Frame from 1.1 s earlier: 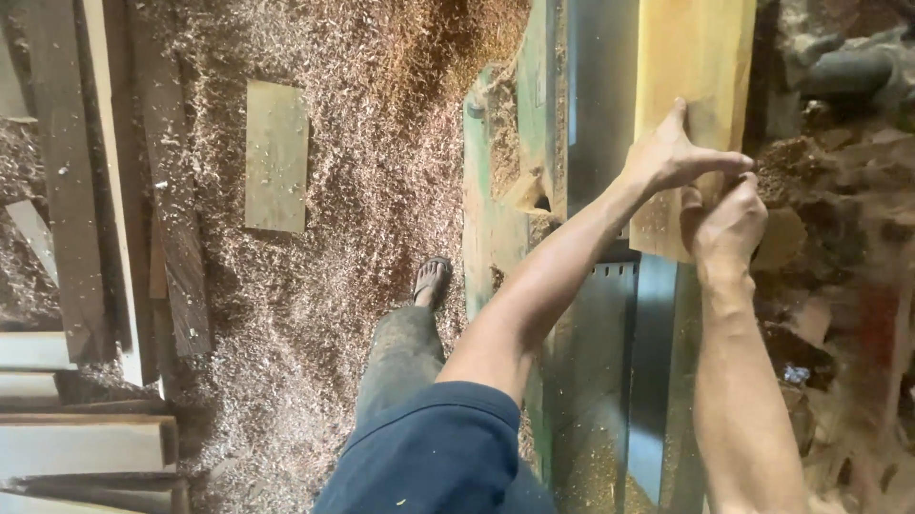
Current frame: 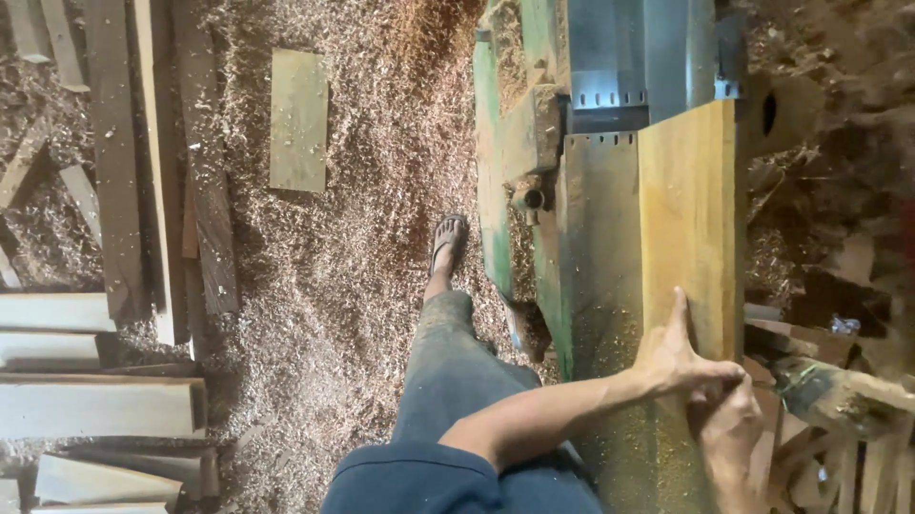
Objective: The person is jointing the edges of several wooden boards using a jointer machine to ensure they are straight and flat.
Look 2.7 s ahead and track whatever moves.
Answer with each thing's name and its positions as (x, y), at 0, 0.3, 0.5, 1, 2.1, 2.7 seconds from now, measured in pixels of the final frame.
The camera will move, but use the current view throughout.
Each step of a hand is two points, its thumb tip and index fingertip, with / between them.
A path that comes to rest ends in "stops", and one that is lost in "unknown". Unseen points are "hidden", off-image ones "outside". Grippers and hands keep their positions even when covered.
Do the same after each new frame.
yellowish wooden board: (691, 250) (687, 174) (683, 123) outside (341, 399) outside
left hand: (741, 368)/(675, 282) (742, 293)/(675, 216) (674, 171)/(685, 182) (395, 196)/(359, 198) (337, 454)/(335, 432) outside
right hand: (706, 388)/(729, 376) (709, 310)/(727, 306) (711, 243)/(725, 243) (718, 53)/(744, 45) (381, 376)/(396, 370) outside

